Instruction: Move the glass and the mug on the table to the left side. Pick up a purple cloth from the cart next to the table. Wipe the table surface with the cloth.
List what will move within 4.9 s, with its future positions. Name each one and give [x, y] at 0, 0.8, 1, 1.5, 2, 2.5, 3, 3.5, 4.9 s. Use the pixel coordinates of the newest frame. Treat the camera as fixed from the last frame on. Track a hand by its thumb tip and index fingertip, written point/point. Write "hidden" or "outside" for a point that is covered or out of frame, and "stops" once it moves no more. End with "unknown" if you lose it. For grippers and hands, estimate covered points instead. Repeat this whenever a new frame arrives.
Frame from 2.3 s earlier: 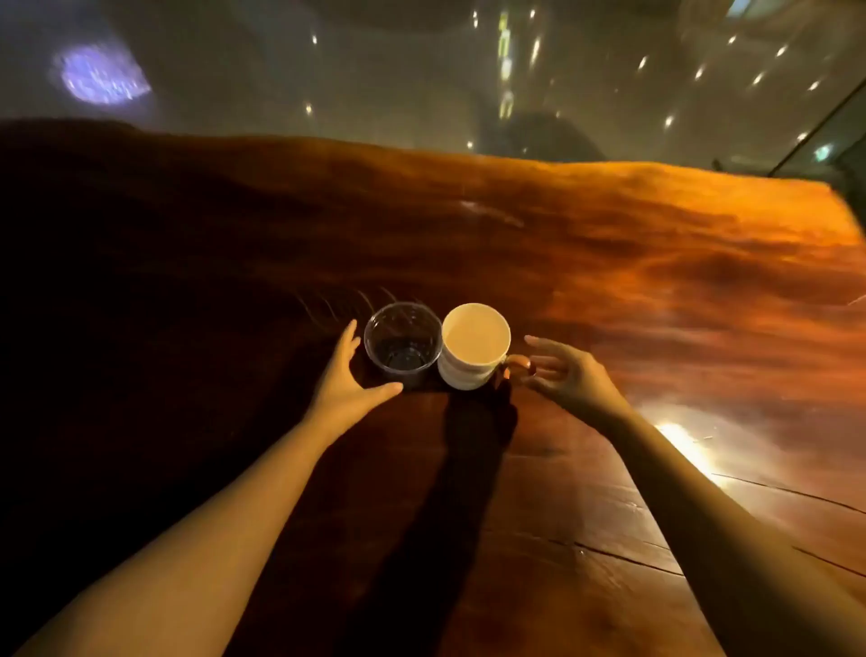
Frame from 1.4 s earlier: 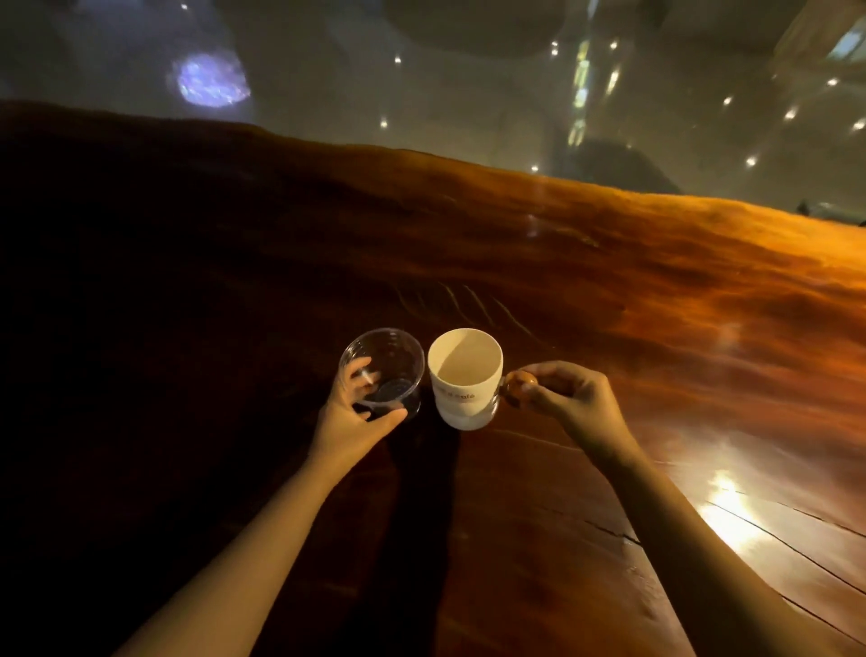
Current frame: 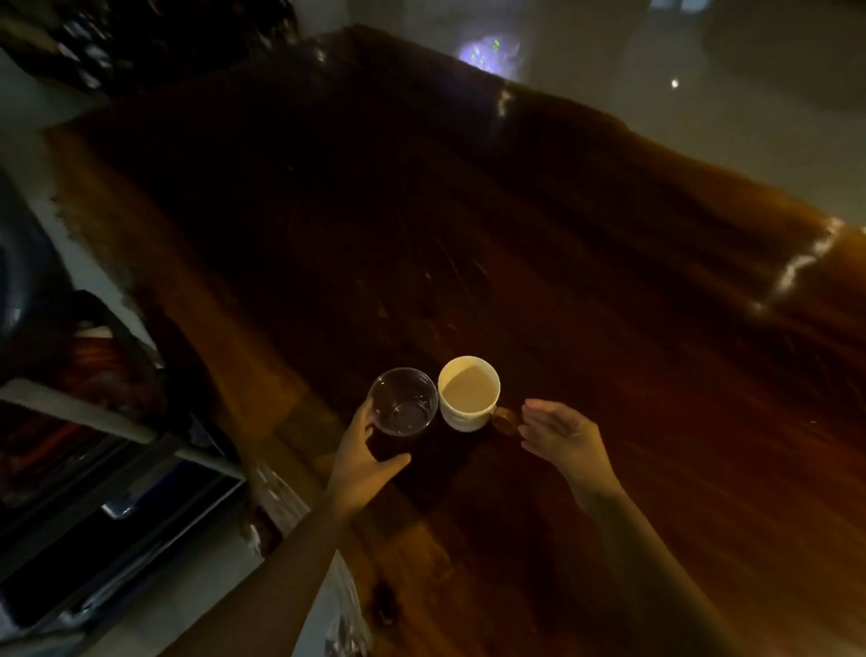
purple cloth: hidden outside outside outside [80, 259] outside outside [853, 555] [815, 443]
left hand: [410, 458]/[372, 395] outside outside outside [143, 316]/[151, 258] [838, 573]/outside [847, 573]/outside [727, 374]/[713, 337] [724, 377]/[715, 337]
right hand: [523, 427]/[526, 400] outside outside outside [198, 316]/[182, 265] outside outside [812, 568]/[817, 510] [755, 462]/[776, 415]

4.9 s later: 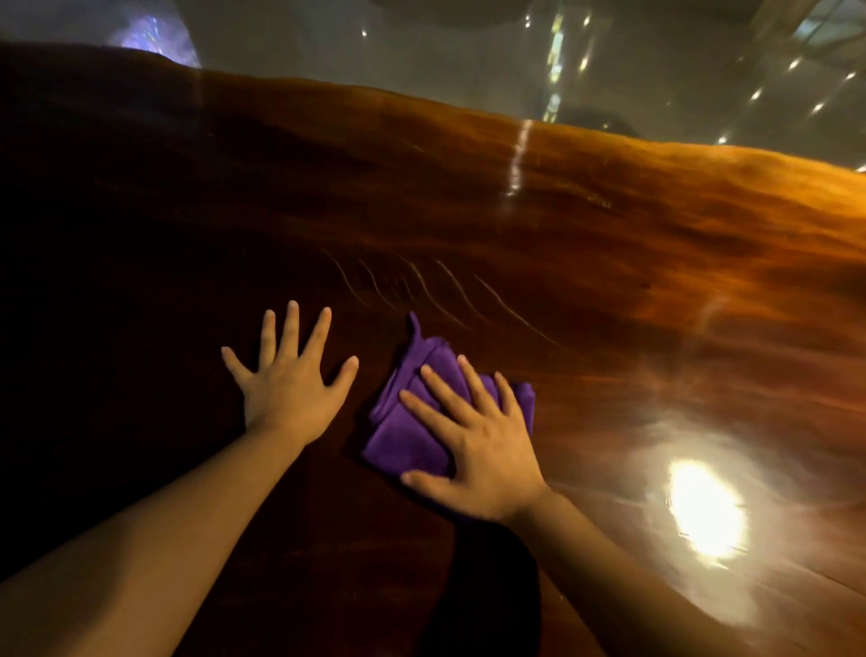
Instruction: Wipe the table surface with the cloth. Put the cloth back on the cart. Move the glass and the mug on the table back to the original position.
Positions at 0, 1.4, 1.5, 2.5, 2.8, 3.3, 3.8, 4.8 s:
purple cloth: [440, 413] outside outside hidden hidden hidden hidden hidden
left hand: [352, 357]/[322, 307] outside outside unknown
right hand: [402, 473]/[405, 387] outside outside unknown

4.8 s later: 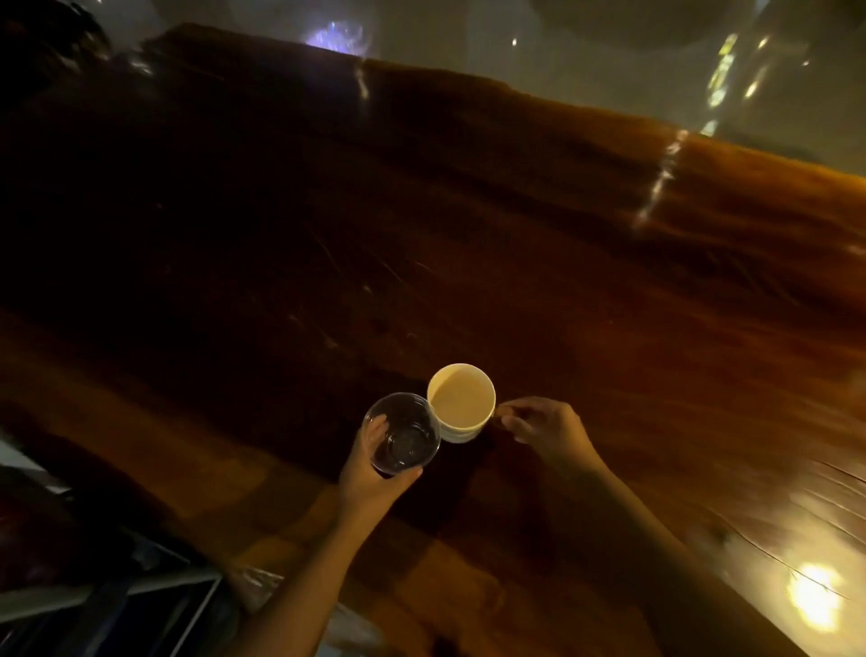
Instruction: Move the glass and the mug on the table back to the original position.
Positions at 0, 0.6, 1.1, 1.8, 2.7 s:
clear glass: [402, 433] [476, 393] [819, 365] [843, 288] [800, 302]
white mug with brown handle: [461, 401] [603, 402] outside outside outside
left hand: [419, 475]/[384, 417] [486, 447]/[464, 373] [832, 429]/[791, 332] [847, 326]/[815, 259] [800, 336]/[780, 283]
right hand: [503, 419]/[498, 409] [667, 435]/[658, 428] outside outside outside

